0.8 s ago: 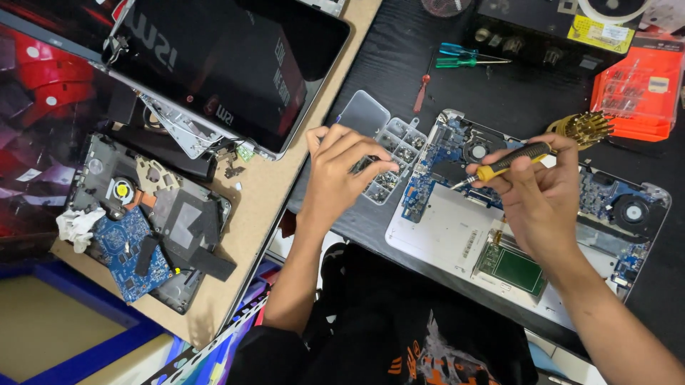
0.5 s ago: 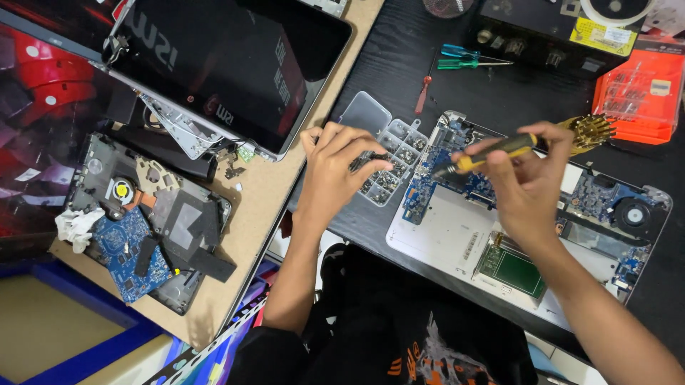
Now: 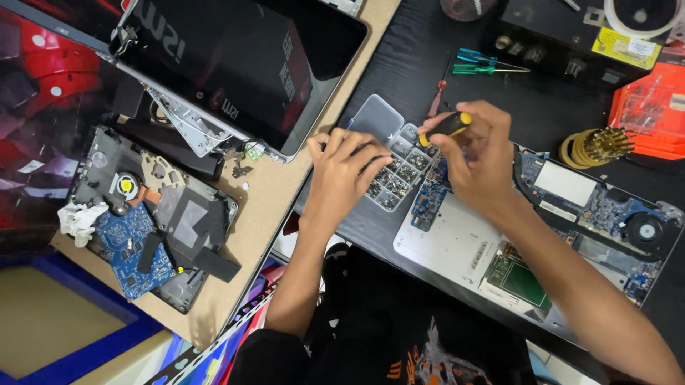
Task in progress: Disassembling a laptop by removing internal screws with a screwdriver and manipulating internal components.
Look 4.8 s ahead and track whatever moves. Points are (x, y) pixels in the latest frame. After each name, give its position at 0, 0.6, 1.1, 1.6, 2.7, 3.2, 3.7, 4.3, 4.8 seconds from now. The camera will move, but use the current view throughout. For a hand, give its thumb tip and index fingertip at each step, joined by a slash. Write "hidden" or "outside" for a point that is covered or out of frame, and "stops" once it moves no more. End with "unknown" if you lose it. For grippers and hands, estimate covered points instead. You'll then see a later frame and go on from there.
yellow and black screwdriver: (439, 130) (422, 134) (431, 133) (433, 129) (445, 109) (446, 112) (452, 110) (431, 134) (433, 130)
left hand: (392, 158)/(386, 158) (391, 156)/(385, 154) (398, 158)/(391, 149) (405, 146)/(400, 144) (404, 148)/(402, 140) (404, 148)/(402, 137) (402, 146)/(401, 138) (395, 139)/(399, 138) (392, 140)/(398, 140)
right hand: (434, 132)/(462, 102) (415, 140)/(431, 112) (424, 139)/(443, 109) (429, 133)/(450, 104) (441, 108)/(470, 78) (444, 110)/(472, 83) (455, 110)/(481, 90) (431, 144)/(446, 112) (435, 140)/(455, 109)

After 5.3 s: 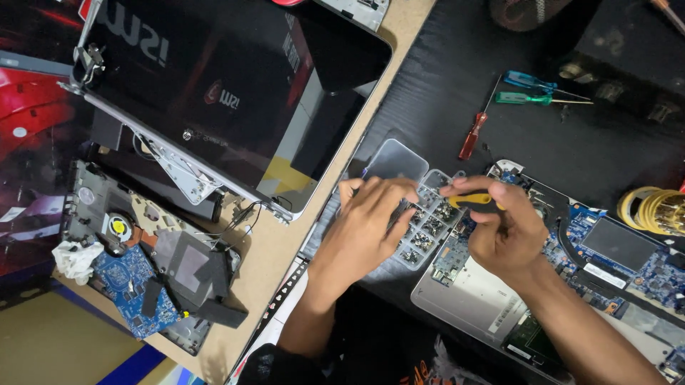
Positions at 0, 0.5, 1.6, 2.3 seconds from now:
yellow and black screwdriver: (464, 200) (460, 206) (454, 203) (498, 203)
left hand: (411, 214)/(419, 201) (410, 218)/(413, 210) (411, 222)/(417, 213) (435, 222)/(434, 210)
right hand: (487, 211)/(498, 182) (475, 214)/(483, 193) (466, 208)/(467, 190) (516, 214)/(536, 177)

